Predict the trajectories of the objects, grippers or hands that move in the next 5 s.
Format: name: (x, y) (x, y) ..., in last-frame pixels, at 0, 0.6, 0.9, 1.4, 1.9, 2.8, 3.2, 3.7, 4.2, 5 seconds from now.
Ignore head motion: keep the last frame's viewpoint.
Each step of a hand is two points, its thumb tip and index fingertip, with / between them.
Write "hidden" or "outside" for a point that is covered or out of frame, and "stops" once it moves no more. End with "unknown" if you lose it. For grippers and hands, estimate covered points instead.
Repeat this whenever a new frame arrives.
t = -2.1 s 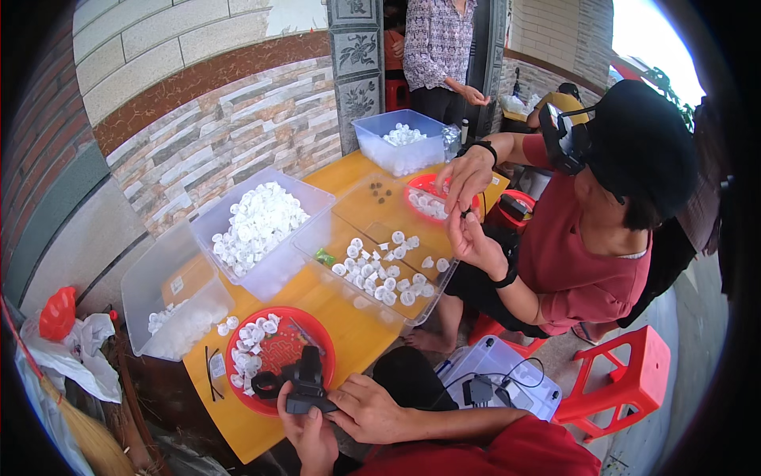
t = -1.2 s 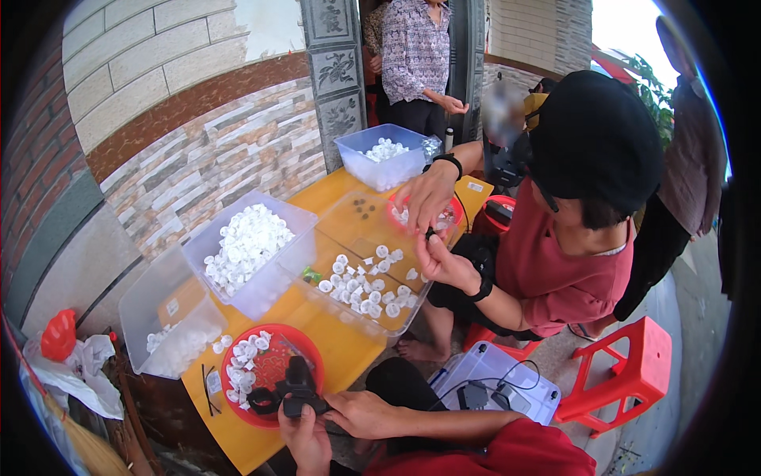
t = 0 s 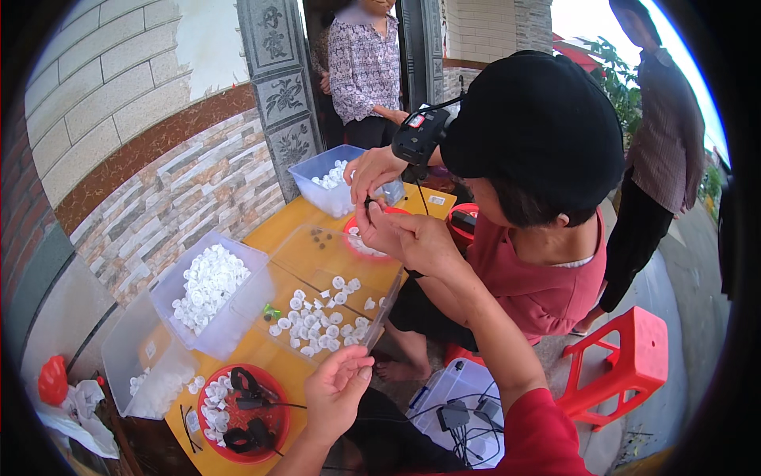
left hand: (367, 370)/(361, 347) (378, 404)/(378, 382) (370, 394)/(369, 372) (402, 434)/(412, 413) (397, 451)/(408, 428) outside outside (446, 474)/(446, 465) outside/(372, 471) outside/(373, 472)
right hand: (399, 228)/(388, 218) (403, 179)/(403, 178) (398, 165)/(404, 165) (444, 182)/(441, 177) (384, 232)/(387, 234) (349, 381)/(359, 371) (400, 275)/(394, 271) (389, 236)/(378, 229) (389, 207)/(378, 202) (384, 198)/(376, 200)

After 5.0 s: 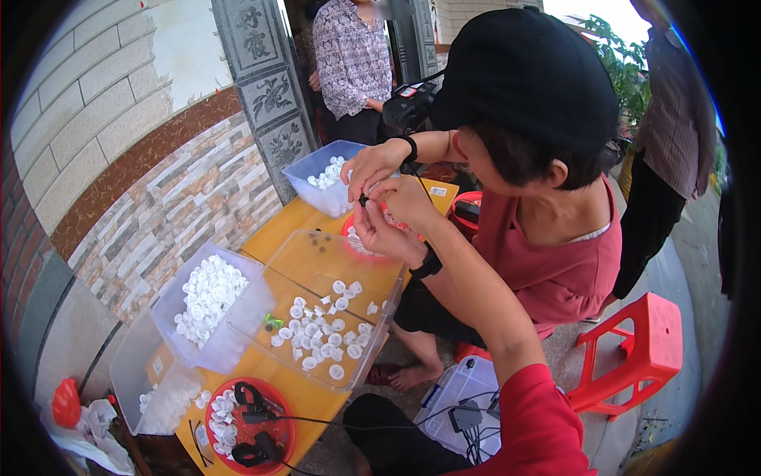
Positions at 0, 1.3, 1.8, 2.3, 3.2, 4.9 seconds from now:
right hand: (380, 197)/(371, 199) outside outside (373, 438)/(363, 428) (371, 211)/(375, 210) outside

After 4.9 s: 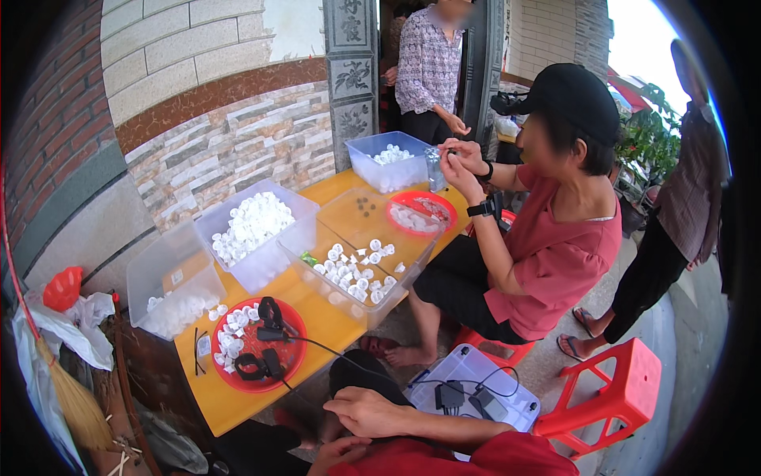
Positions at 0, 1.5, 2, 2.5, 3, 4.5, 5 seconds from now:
black wrist camera with strap: (271, 321) (271, 321) (271, 325) (282, 355) (310, 370) (293, 359) (348, 394)
left hand: (365, 451)/(371, 443) (283, 440)/(285, 430) (290, 425)/(287, 412) (287, 371)/(271, 348) (320, 391)/(297, 369) (306, 383)/(287, 365) (354, 411)/(339, 390)
right hand: (342, 415)/(327, 406) (301, 317)/(294, 308) (283, 309)/(269, 303) (304, 340)/(282, 320) (310, 363)/(303, 349) (259, 315)/(273, 271) (269, 318)/(261, 330)

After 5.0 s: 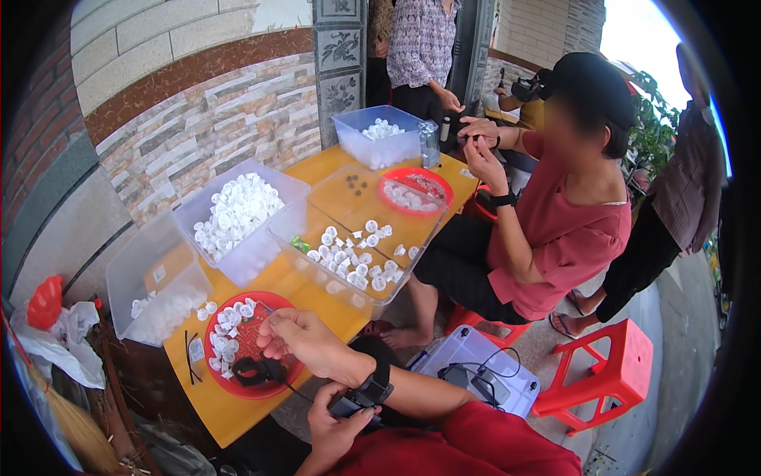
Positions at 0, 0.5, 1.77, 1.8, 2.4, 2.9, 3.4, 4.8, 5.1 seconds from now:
black wrist camera with strap: (361, 394) (392, 394) hidden hidden hidden hidden hidden hidden hidden
black wrist camera with strap: (257, 371) (257, 371) (265, 364) (267, 363) (268, 387) (267, 390) (226, 386) (253, 401) (252, 420)
left hand: (369, 411)/(351, 389) (370, 430)/(363, 402) (296, 401)/(274, 377) (299, 401)/(276, 375) (256, 373)/(265, 368) (239, 377)/(230, 360) (232, 359)/(208, 349) (177, 341)/(176, 334) (186, 361)/(187, 354)
right hand: (269, 319)/(261, 333) (297, 355)/(297, 357) (269, 360)/(257, 345) (271, 359)/(260, 343) (300, 398)/(283, 376) (288, 398)/(266, 372) (256, 402)/(237, 373) (368, 266)/(367, 201) (266, 429)/(255, 392)

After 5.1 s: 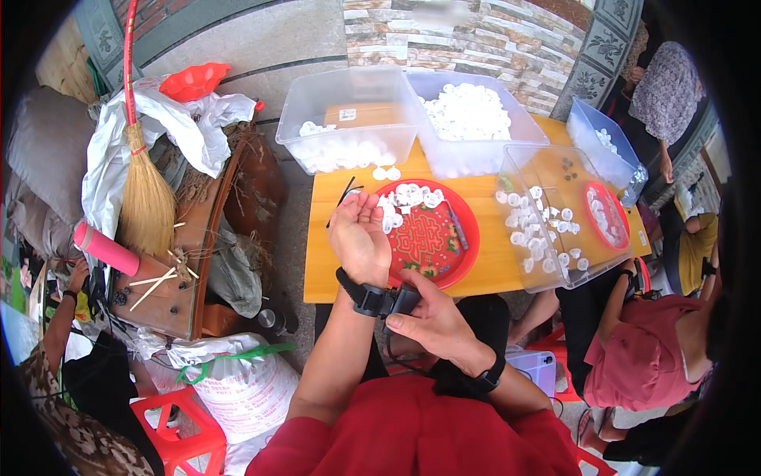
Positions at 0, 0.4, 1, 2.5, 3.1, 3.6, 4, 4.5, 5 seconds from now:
black wrist camera with strap: (378, 297) (387, 301) (372, 321) hidden hidden hidden hidden hidden hidden
small purple screwdriver: (458, 228) (458, 228) (458, 228) (461, 228) (451, 270) (436, 289) (455, 283) (449, 278) (441, 286)
round white plastic part: hidden hidden hidden (381, 251) (413, 275) (423, 284) (420, 287) (425, 291) (427, 296)
left hand: (349, 201)/(354, 195) (407, 222)/(401, 209) (375, 226)/(377, 217) (379, 263)/(380, 253) (401, 275)/(406, 261) (412, 293)/(418, 268) (419, 300)/(417, 272) (418, 300)/(423, 283) (418, 301)/(423, 283)
right hand: (391, 317)/(399, 274) (396, 312)/(402, 288) (436, 309)/(459, 262) (464, 247)/(470, 240) (435, 285)/(437, 277) (429, 299)/(432, 282) (432, 293)/(436, 288) (433, 290)/(434, 279) (437, 294)/(432, 285)

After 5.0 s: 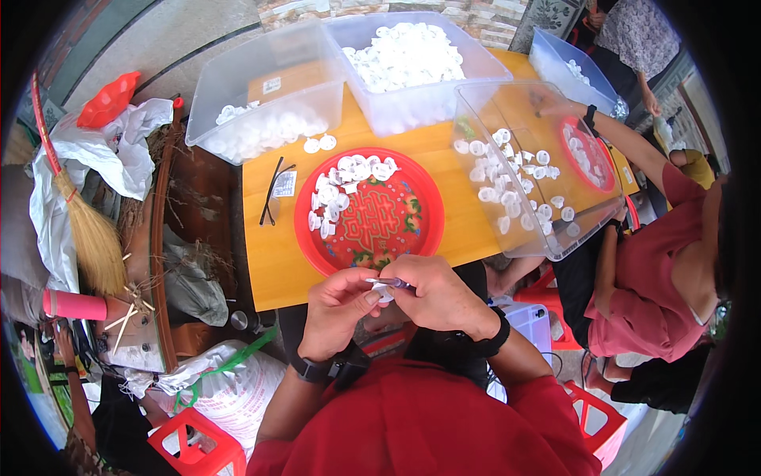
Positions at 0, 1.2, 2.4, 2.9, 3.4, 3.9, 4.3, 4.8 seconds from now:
round white plastic part: (382, 292) (359, 284) (363, 285) (358, 282) (357, 282) (354, 278) (360, 283) (362, 283)
left hand: (373, 297)/(377, 275) (357, 296)/(354, 270) (364, 298)/(358, 272) (364, 297)/(355, 265) (361, 295)/(353, 265) (358, 291)/(351, 266) (363, 294)/(355, 270) (365, 294)/(359, 270)
right hand: (393, 289)/(385, 279) (409, 303)/(395, 278) (400, 312)/(387, 286) (395, 301)/(377, 267) (391, 298)/(367, 276) (399, 305)/(386, 290) (401, 301)/(391, 283) (401, 300)/(391, 284)

